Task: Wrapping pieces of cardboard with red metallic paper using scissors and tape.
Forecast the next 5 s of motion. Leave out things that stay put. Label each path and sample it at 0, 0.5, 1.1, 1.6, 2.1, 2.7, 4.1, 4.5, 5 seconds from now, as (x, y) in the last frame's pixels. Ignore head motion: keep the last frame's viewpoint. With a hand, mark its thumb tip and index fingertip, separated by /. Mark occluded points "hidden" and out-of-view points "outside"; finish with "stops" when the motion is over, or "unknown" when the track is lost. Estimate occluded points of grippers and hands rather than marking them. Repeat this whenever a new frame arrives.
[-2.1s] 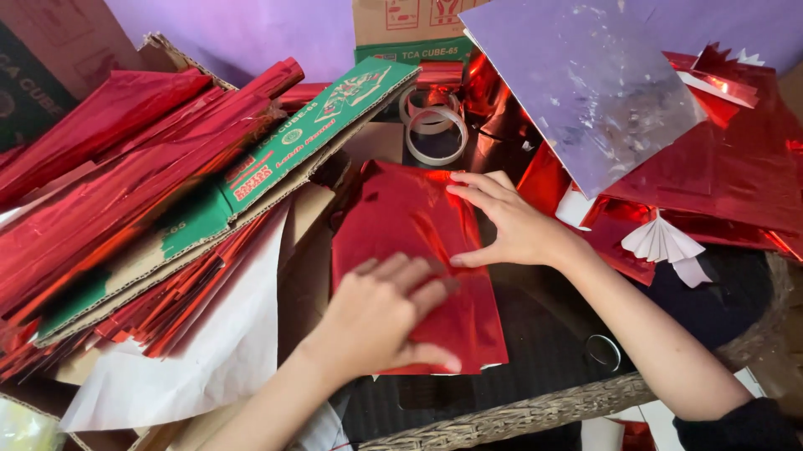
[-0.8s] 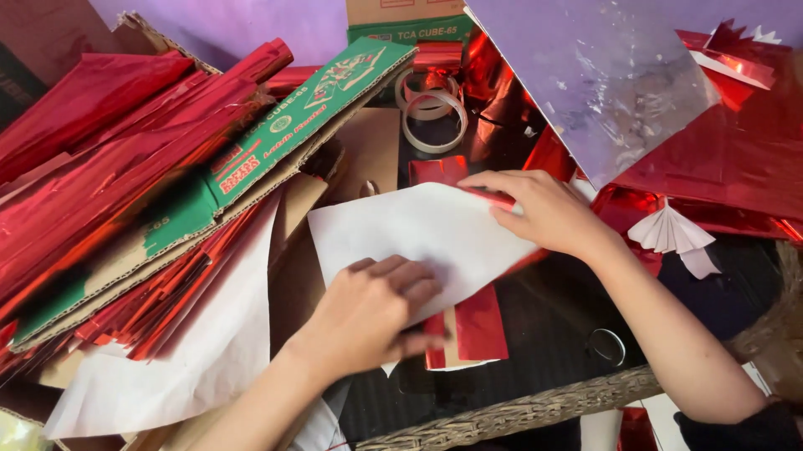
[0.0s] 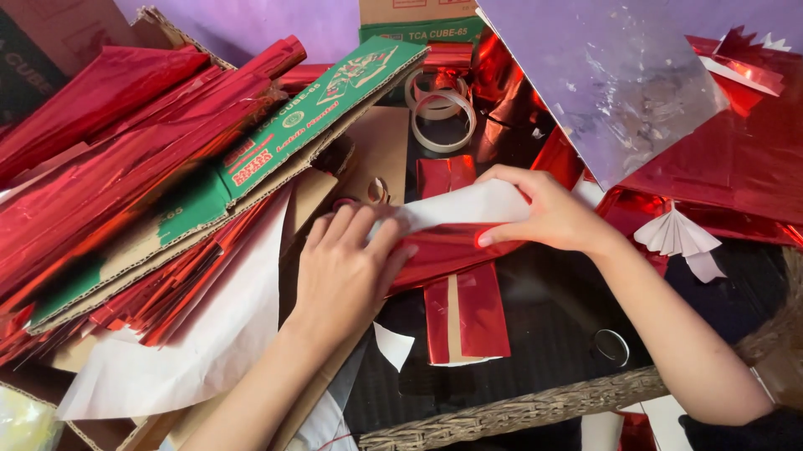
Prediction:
red metallic paper sheet with white back: (439, 233) (436, 199) (451, 217) (451, 255) (459, 289) (454, 285) (434, 256) (458, 262) (474, 250)
left hand: (407, 250)/(401, 230) (387, 229)/(369, 223) (411, 239)/(389, 234) (406, 275)/(409, 255) (426, 297)/(439, 272) (429, 285)/(439, 269) (407, 305)/(406, 246) (393, 281)/(416, 236) (473, 278)/(462, 249)
right hand: (480, 247)/(472, 197) (513, 163)/(541, 116) (525, 166)/(509, 151) (502, 190)/(483, 158) (474, 206)/(471, 200) (477, 200)/(467, 193) (476, 228)/(468, 209) (487, 263)/(484, 255) (495, 269)/(465, 210)

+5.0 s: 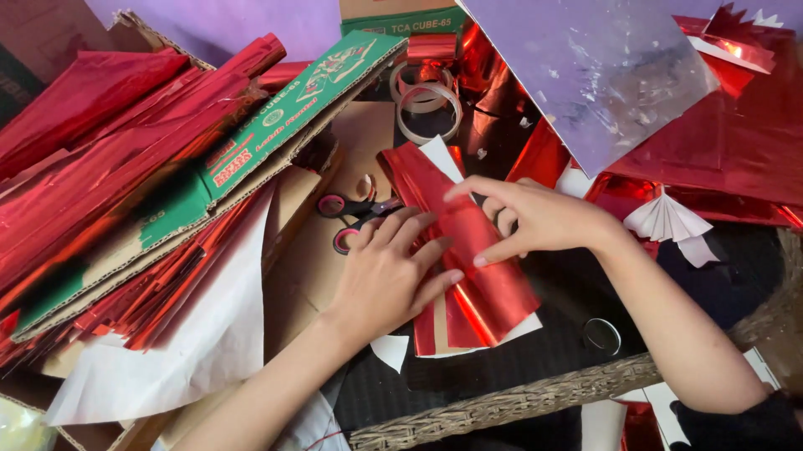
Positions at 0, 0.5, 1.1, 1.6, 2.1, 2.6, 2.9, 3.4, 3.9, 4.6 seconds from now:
red metallic paper sheet with white back: (460, 244) (456, 255) (428, 252) (427, 253) (431, 256) (446, 263) (453, 262) (456, 264) (458, 273) (450, 257)
black and pink scissors: (361, 214) (361, 214) (361, 214) (361, 214) (361, 214) (361, 214) (366, 210) (373, 198) (416, 231) (405, 202)
left hand: (458, 273)/(447, 243) (452, 301)/(430, 262) (432, 300)/(414, 250) (417, 308)/(414, 242) (421, 306)/(419, 237) (439, 310)/(435, 240) (378, 237)/(383, 211) (379, 210)/(367, 199) (449, 259)/(412, 208) (417, 224)/(401, 192)
right hand: (482, 262)/(452, 204) (466, 231)/(451, 190) (457, 220)/(457, 197) (456, 229)/(448, 192) (459, 230)/(452, 200) (449, 224)/(431, 196) (461, 223)/(439, 206) (456, 254)/(442, 207) (456, 266)/(444, 205) (448, 278)/(441, 207)

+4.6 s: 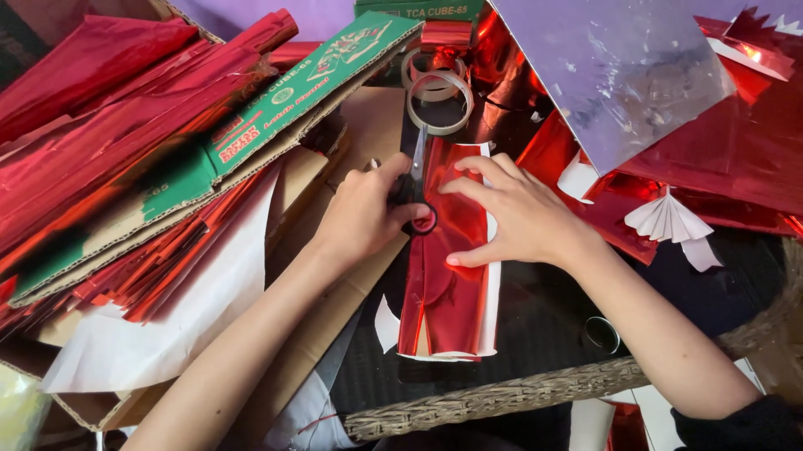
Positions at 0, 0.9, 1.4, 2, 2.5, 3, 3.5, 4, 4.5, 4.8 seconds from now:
red metallic paper sheet with white back: (454, 248) (463, 251) (474, 260) (485, 267) (492, 273) (489, 280) (487, 284) (461, 256) (471, 242) (473, 244)
black and pink scissors: (414, 188) (418, 173) (412, 156) (416, 150) (412, 133) (417, 155) (433, 197) (406, 164) (444, 196) (438, 230)
left hand: (423, 213)/(408, 180) (433, 200)/(421, 169) (426, 180)/(414, 158) (432, 174)/(418, 153) (431, 150)/(421, 130) (429, 171)/(415, 160) (434, 210)/(433, 198) (420, 185)/(411, 170) (436, 211)/(440, 194) (436, 236)/(430, 231)
right hand: (451, 269)/(448, 197) (461, 275)/(457, 208) (473, 284)/(463, 217) (478, 292)/(467, 224) (455, 230)/(460, 207) (446, 238)/(448, 190) (443, 264)/(448, 195) (447, 213)/(448, 166) (452, 209)/(449, 175) (454, 207)/(449, 177)

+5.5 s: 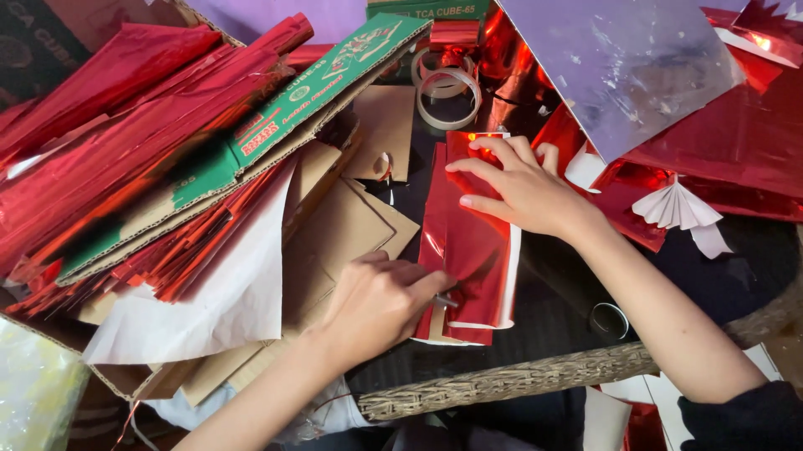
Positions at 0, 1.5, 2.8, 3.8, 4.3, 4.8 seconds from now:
red metallic paper sheet with white back: (482, 236) (441, 232) (454, 180) (468, 157) (459, 118) (473, 109)
black and pink scissors: (439, 298) (407, 228) (383, 209) (372, 213) (313, 192) (345, 177)
left hand: (442, 291)/(437, 293) (423, 269)/(409, 223) (431, 225)/(405, 200) (420, 228)/(398, 190) (356, 171)/(372, 156) (378, 179)/(374, 161)
right hand: (462, 200)/(458, 170) (470, 194)/(478, 175) (443, 205)/(473, 142) (467, 184)/(484, 115) (479, 168)/(494, 121) (466, 157)/(488, 137)

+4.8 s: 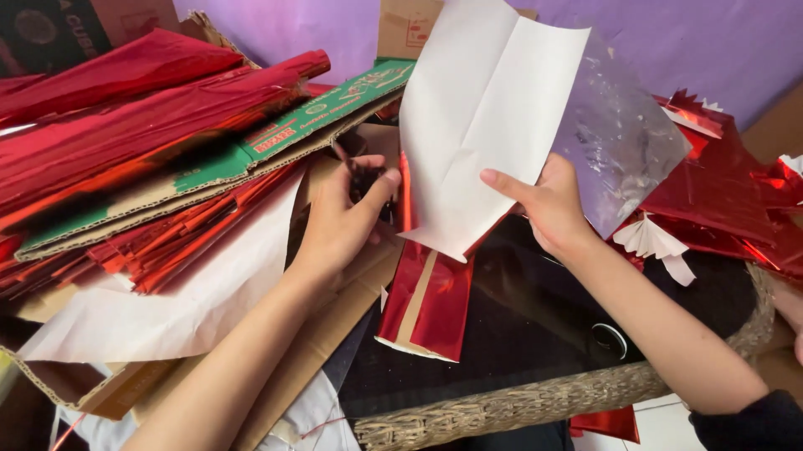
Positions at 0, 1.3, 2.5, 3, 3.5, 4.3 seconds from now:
red metallic paper sheet with white back: (483, 125) (634, 101) (482, 234) (481, 163) (524, 133) (512, 130)
black and pink scissors: (359, 178) (500, 91) (475, 62) hidden hidden (394, 166)
square silver reflective board: (615, 138) (571, 83) (592, 83) outside outside outside
left hand: (395, 177)/(386, 169) (522, 84)/(515, 104) (520, 47)/(497, 67) outside unknown
right hand: (477, 166)/(493, 154) (661, 118)/(599, 80) (509, 240)/(484, 247) (498, 195)/(479, 175) (518, 170)/(513, 148) (491, 171)/(573, 115)

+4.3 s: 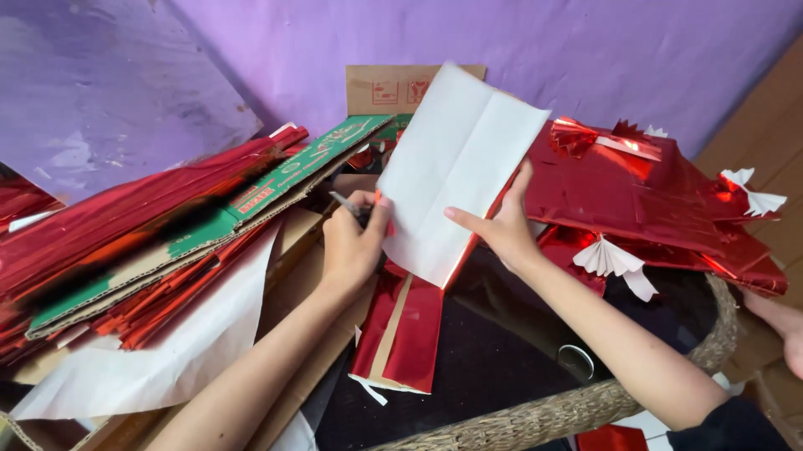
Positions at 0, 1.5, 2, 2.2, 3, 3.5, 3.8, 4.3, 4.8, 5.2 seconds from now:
red metallic paper sheet with white back: (459, 173) (480, 138) (501, 127) (508, 122) (490, 155) (506, 143) (476, 145) (435, 187) (441, 196) (445, 190)
black and pink scissors: (358, 213) (386, 209) (396, 204) (405, 213) (407, 242) (417, 242) (404, 231) (408, 223) (418, 226) (417, 227)
left hand: (387, 205)/(386, 210) (396, 231)/(392, 203) (404, 234)/(394, 207) (398, 242)/(395, 214) (391, 263)/(396, 230) (406, 260)/(409, 232) (389, 244)/(395, 219) (376, 226)/(390, 213) (384, 245)/(396, 223) (399, 246)/(405, 218)
right hand: (444, 210)/(513, 154) (464, 190)/(485, 141) (466, 180)/(493, 129) (472, 174)/(506, 125) (456, 195)/(462, 172) (466, 189)/(465, 172) (428, 225)/(432, 204) (421, 239)/(429, 241) (423, 223)/(425, 230) (429, 223)/(434, 233)

